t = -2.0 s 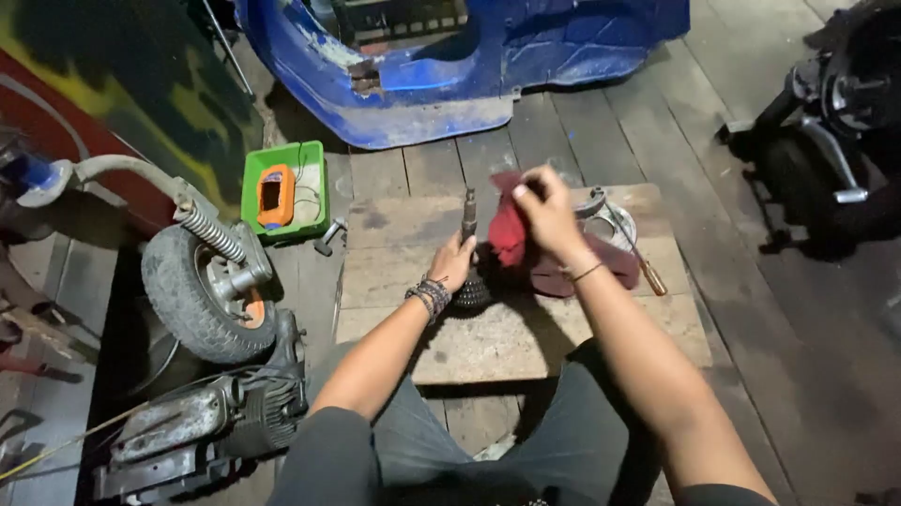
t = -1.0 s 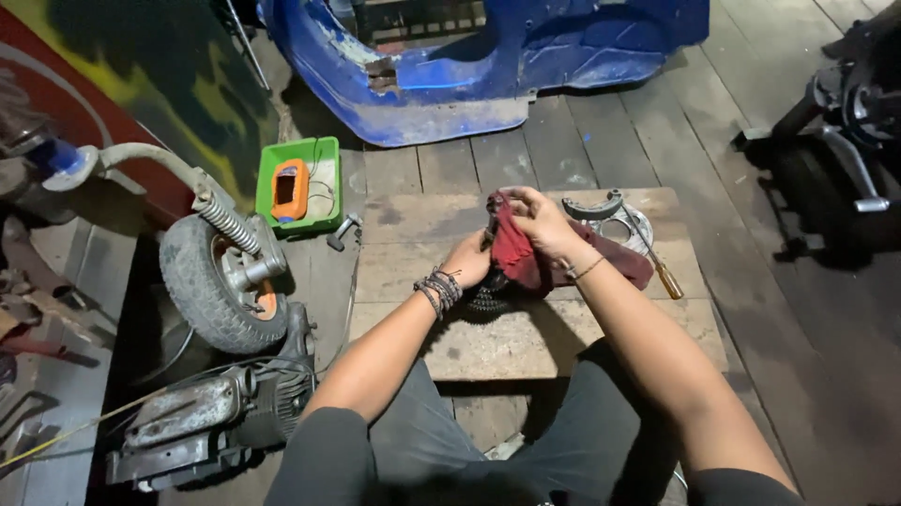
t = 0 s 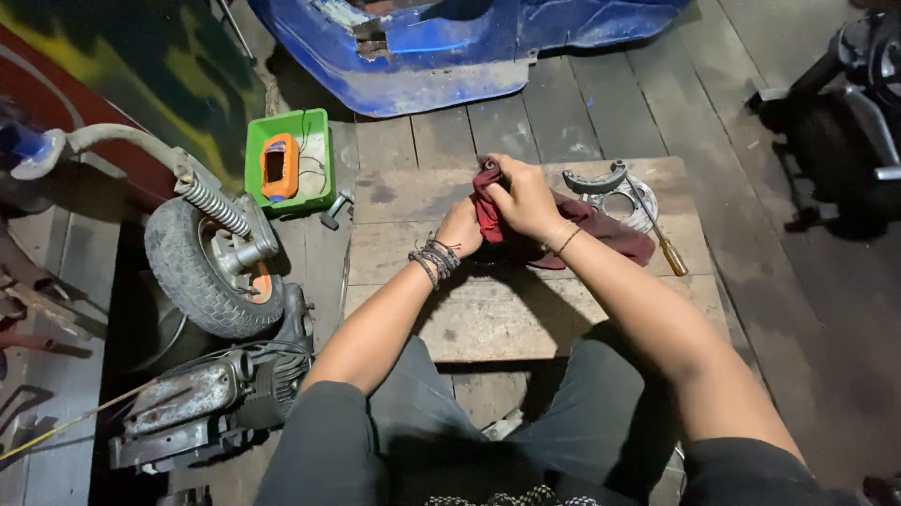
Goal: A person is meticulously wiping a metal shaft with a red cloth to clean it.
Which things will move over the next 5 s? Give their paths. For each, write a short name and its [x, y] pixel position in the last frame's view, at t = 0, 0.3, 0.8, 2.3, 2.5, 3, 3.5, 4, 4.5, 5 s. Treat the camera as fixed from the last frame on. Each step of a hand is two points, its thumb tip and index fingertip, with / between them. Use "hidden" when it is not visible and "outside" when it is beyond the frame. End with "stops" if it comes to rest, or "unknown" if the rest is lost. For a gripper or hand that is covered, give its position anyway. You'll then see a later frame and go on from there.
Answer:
red cloth: [496, 218] [515, 207] [500, 232] [509, 230] [529, 186] [498, 224] [520, 200] [532, 214] [504, 225] [500, 235]
metal shaft with gears: [486, 204] [486, 228] [483, 208] [487, 214] [489, 213] [473, 206] [476, 208] [462, 208] [482, 202] [480, 199]
left hand: [496, 212]/[497, 199] [493, 210]/[503, 186] [502, 209]/[502, 189] [497, 218]/[499, 220] [489, 214]/[504, 189] [490, 211]/[502, 198] [486, 186]/[476, 174] [466, 174]/[460, 178] [496, 180]/[489, 178] [488, 182]/[482, 170]
right hand: [485, 181]/[480, 154] [520, 168]/[517, 159] [495, 187]/[487, 177] [515, 173]/[491, 160] [562, 137]/[560, 115] [491, 183]/[475, 169] [519, 165]/[511, 165] [490, 217]/[488, 227] [512, 196]/[503, 208] [494, 198]/[501, 224]

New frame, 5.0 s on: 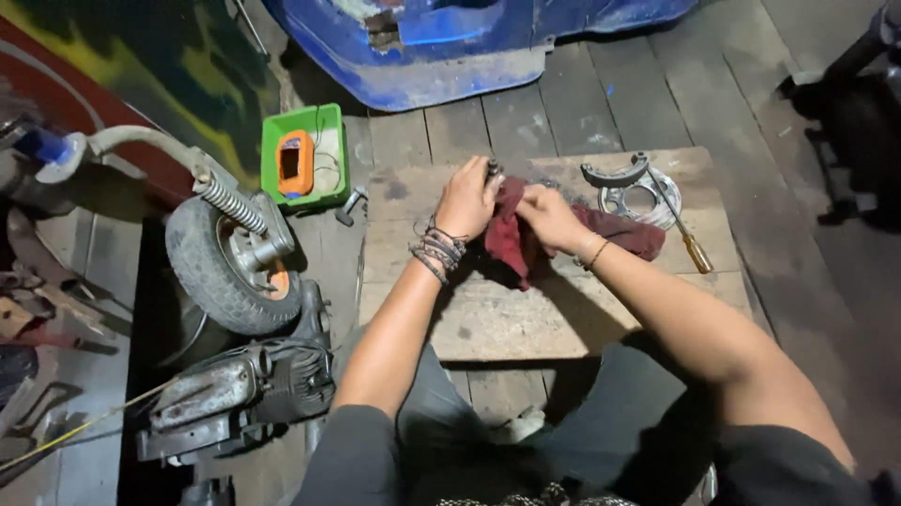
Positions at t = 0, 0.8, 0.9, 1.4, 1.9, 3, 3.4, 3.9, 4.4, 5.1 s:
red cloth: [512, 233] [518, 240] [522, 241] [513, 240] [517, 246] [509, 234] [498, 244] [497, 253] stops
left hand: [500, 179]/[493, 167] [504, 185]/[495, 177] [505, 184]/[495, 179] [494, 185]/[491, 172] [508, 192]/[494, 173] [481, 180]/[469, 160] [493, 181]/[486, 175] [498, 186]/[493, 177] [504, 189]/[494, 177] [509, 189]/[497, 179]
right hand: [506, 195]/[514, 222] [505, 213]/[500, 215] [514, 214]/[511, 218] [509, 218]/[508, 220] [502, 216]/[502, 215] [500, 190]/[501, 190] [488, 211]/[499, 212] [494, 230]/[500, 217] [493, 221]/[504, 211] [493, 217]/[501, 210]

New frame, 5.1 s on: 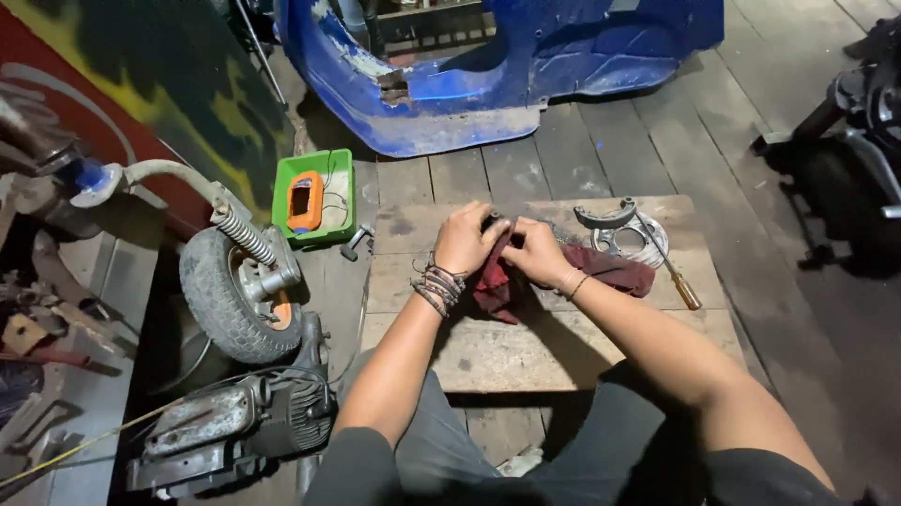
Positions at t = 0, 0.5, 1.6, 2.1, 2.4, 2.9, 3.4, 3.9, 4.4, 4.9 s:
right hand: [492, 249]/[500, 244] [494, 253]/[505, 251] [501, 263]/[507, 259] [499, 260]/[506, 254] [499, 266]/[505, 261] [493, 253]/[504, 251] [494, 262]/[498, 259] [499, 271]/[508, 264] stops

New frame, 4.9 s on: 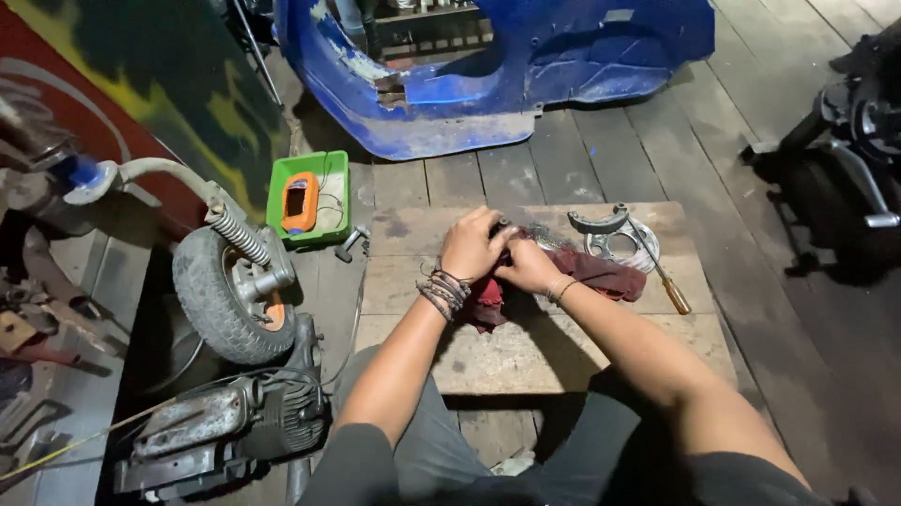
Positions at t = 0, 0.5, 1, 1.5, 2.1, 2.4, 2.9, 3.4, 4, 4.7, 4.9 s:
red cloth: [489, 295] [490, 293] [487, 291] [488, 289] [487, 292] [481, 290] [486, 290] [481, 287] [571, 265] stops

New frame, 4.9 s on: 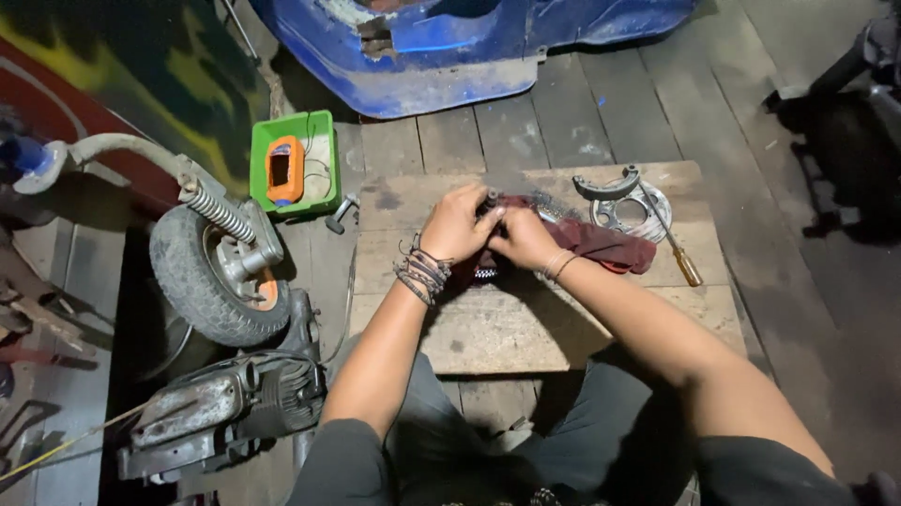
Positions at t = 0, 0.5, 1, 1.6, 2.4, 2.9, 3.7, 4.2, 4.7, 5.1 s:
red cloth: [574, 238] [582, 235] [576, 236] [571, 234] [566, 235] [536, 226] [509, 257] [539, 223] [522, 219] [515, 223]
metal shaft with gears: [489, 233] [495, 228] [488, 232] [478, 235] [476, 230] [454, 223] [466, 224] stops
left hand: [501, 212]/[491, 202] [507, 209]/[497, 196] [500, 213]/[486, 202] [487, 214]/[477, 208] [483, 208]/[476, 187] [446, 190]/[446, 176] [474, 187]/[470, 190] [480, 191]/[468, 176] [474, 194]/[464, 181] [472, 188]/[462, 177]
right hand: [490, 240]/[498, 235] [501, 229]/[510, 227] [493, 233]/[506, 231] [480, 244]/[498, 237] [480, 238]/[496, 233] [560, 195]/[568, 202] [491, 240]/[497, 224] [486, 257]/[495, 229] [491, 245]/[492, 225] [519, 195]/[519, 199]

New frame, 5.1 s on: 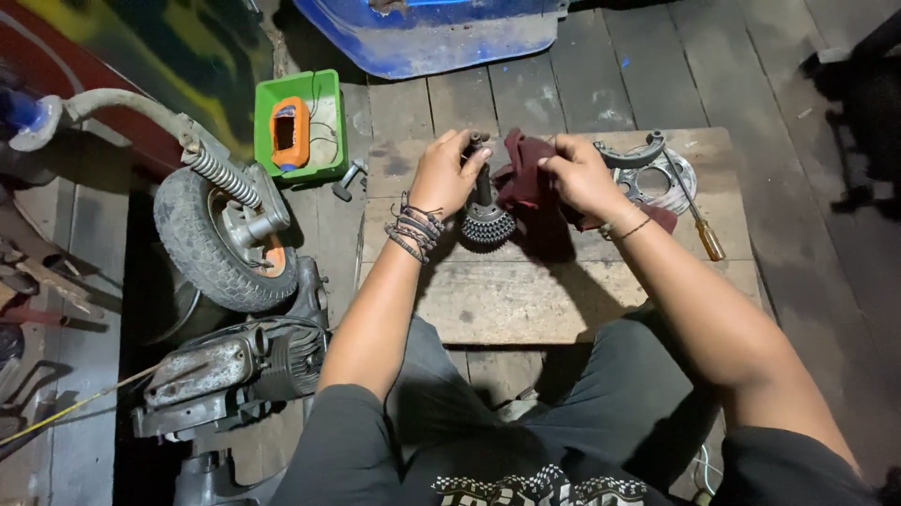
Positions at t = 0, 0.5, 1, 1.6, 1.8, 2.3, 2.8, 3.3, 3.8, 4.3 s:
red cloth: [532, 190] [507, 229] [535, 237] [556, 204] [538, 201] [531, 220] [580, 203] [588, 208] stops
metal shaft with gears: [484, 194] [495, 184] [493, 198] [485, 196] [481, 193] [487, 194] [497, 190] [510, 196] stops
left hand: [488, 150]/[477, 139] [506, 166]/[500, 144] [512, 165]/[495, 156] [503, 135]/[498, 171] [496, 132]/[492, 172] [507, 133]/[499, 172] [521, 131]/[513, 169] [547, 146]/[533, 177] [538, 139]/[528, 171] [532, 146]/[519, 174]
right hand: [537, 159]/[537, 163] [511, 166]/[503, 165] [514, 187]/[519, 181] [503, 209]/[513, 197] [550, 151]/[552, 154] [511, 189]/[529, 177] [514, 204]/[518, 198] [528, 229]/[532, 210] [530, 225]/[518, 192] [525, 188]/[526, 191]

